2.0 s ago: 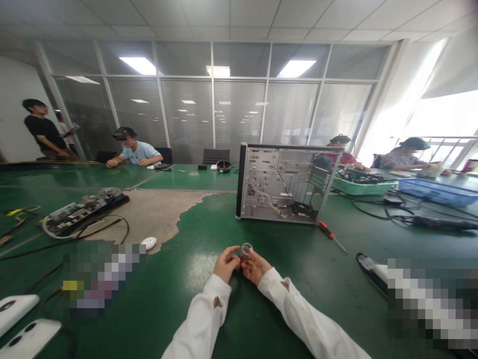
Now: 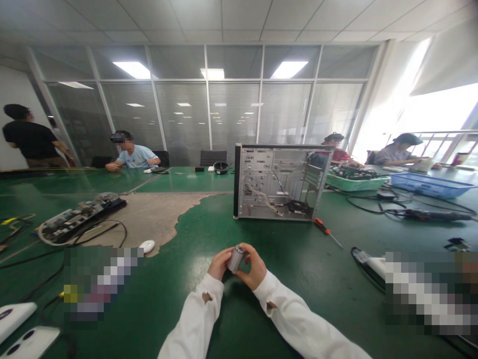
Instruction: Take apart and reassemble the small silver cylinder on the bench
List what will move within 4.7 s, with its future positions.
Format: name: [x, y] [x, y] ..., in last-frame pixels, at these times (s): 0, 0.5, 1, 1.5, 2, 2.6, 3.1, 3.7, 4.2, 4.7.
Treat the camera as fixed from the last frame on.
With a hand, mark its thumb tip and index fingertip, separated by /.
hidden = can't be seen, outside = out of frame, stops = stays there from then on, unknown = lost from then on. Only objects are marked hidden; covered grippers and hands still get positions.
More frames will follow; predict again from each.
tiny dark cap: hidden hidden hidden hidden hidden hidden hidden [237, 253] [258, 243] [256, 254]
left hand: [232, 253]/[236, 249] [236, 256]/[235, 249] [236, 260]/[231, 249] [239, 258]/[233, 251] [228, 248]/[233, 255] [226, 248]/[229, 248] [237, 268]/[239, 252] [243, 267]/[241, 254] [235, 260]/[232, 248] [232, 262]/[228, 246]
right hand: [237, 273]/[240, 247] [236, 273]/[240, 243] [237, 274]/[239, 246] [236, 273]/[241, 248] [243, 254]/[243, 253] [244, 268]/[241, 250] [242, 265]/[242, 246] [242, 255]/[238, 253] [258, 245]/[256, 244] [273, 253]/[265, 248]

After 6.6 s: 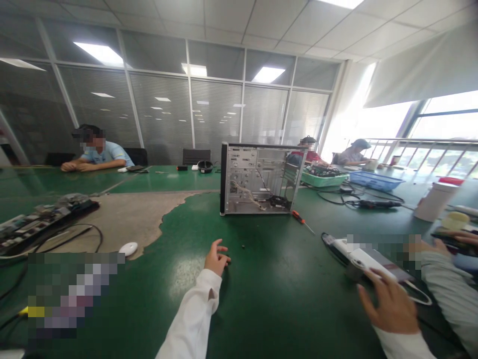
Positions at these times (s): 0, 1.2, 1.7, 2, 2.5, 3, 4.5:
small silver cylinder: [354, 272] hidden [386, 292] [387, 291] hidden hidden [229, 253]
left hand: [224, 257]/[222, 241] [224, 256]/[223, 241] [224, 257]/[223, 242] [224, 257]/[223, 242] [224, 257]/[223, 243] [224, 258]/[224, 244] [234, 263]/[228, 247]

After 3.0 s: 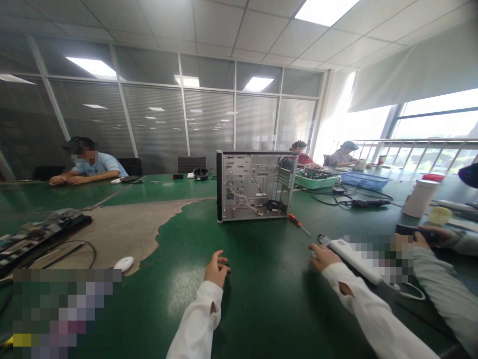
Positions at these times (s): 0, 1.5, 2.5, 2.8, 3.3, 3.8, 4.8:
left hand: [224, 267]/[223, 252] [234, 272]/[227, 256] [229, 257]/[232, 259] [229, 256]/[233, 260] [231, 255]/[235, 260] [231, 256]/[233, 255] [227, 254]/[230, 255]
right hand: [314, 259]/[308, 250] [238, 274]/[228, 254] [234, 268]/[233, 263] [236, 264]/[234, 262] [238, 252]/[235, 256] [243, 243]/[233, 253] [233, 264]/[237, 248]

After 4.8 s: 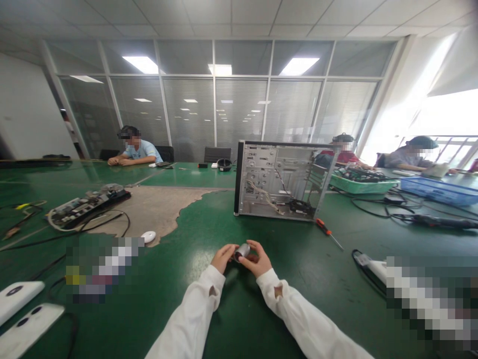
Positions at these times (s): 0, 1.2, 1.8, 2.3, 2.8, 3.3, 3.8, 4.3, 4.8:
small silver cylinder: [242, 252] [236, 253] [234, 248] [234, 250] [234, 250] [246, 261] [319, 276] hidden hidden
tiny dark cap: hidden [238, 247] [254, 246] [254, 254] [254, 254] [254, 254] [254, 254] [254, 254] hidden
left hand: [236, 247]/[240, 248] [243, 264]/[240, 245] [233, 258]/[233, 240] [226, 262]/[231, 244] [227, 261]/[230, 244] [232, 265]/[244, 260] [237, 266]/[248, 262] stops
right hand: [241, 258]/[248, 242] [243, 251]/[240, 248] [256, 248]/[253, 247] [274, 255]/[265, 249] [273, 255]/[265, 249] [248, 272]/[245, 251] [316, 283]/[315, 269] [298, 281]/[294, 258] [260, 261]/[253, 264]

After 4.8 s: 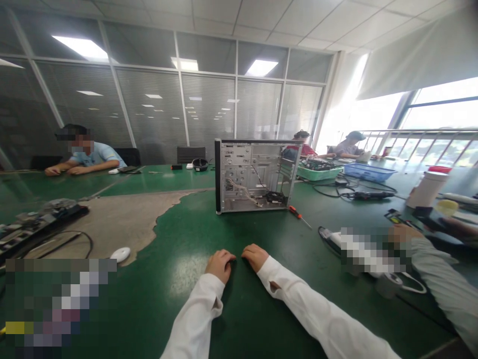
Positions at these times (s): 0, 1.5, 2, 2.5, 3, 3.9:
small silver cylinder: hidden [355, 267] [338, 256] [227, 248] [226, 251] [231, 261]
left hand: [227, 266]/[237, 260] [228, 266]/[237, 262] [228, 266]/[237, 261] [223, 264]/[224, 245] [225, 263]/[224, 246] [219, 318]/[223, 299]
right hand: [248, 255]/[241, 259] [359, 253]/[359, 255] [334, 254]/[334, 247] [231, 257]/[229, 233] [242, 264]/[237, 240] [255, 293]/[246, 270]

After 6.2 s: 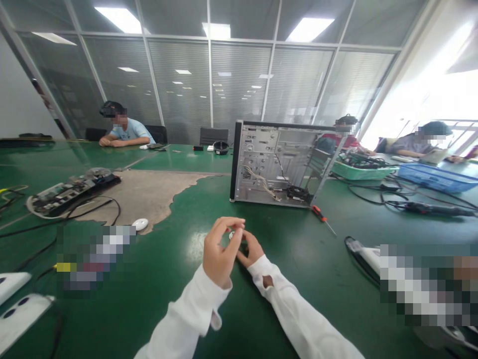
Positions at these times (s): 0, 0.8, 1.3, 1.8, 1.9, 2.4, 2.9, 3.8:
small silver cylinder: [232, 236] [232, 242] [234, 246] [231, 242] [230, 240] [230, 241] [233, 243] [239, 236]
left hand: [237, 237]/[241, 230] [233, 248]/[232, 236] [234, 252]/[234, 239] [232, 244]/[228, 232] [230, 241]/[227, 230] [227, 238]/[226, 232] [229, 237]/[231, 238] [228, 238]/[234, 243]
right hand: [238, 254]/[238, 231] [241, 253]/[239, 231] [243, 255]/[237, 235] [236, 257]/[236, 235] [235, 258]/[236, 234] [235, 257]/[238, 232] [236, 254]/[236, 232] [244, 239]/[240, 235]

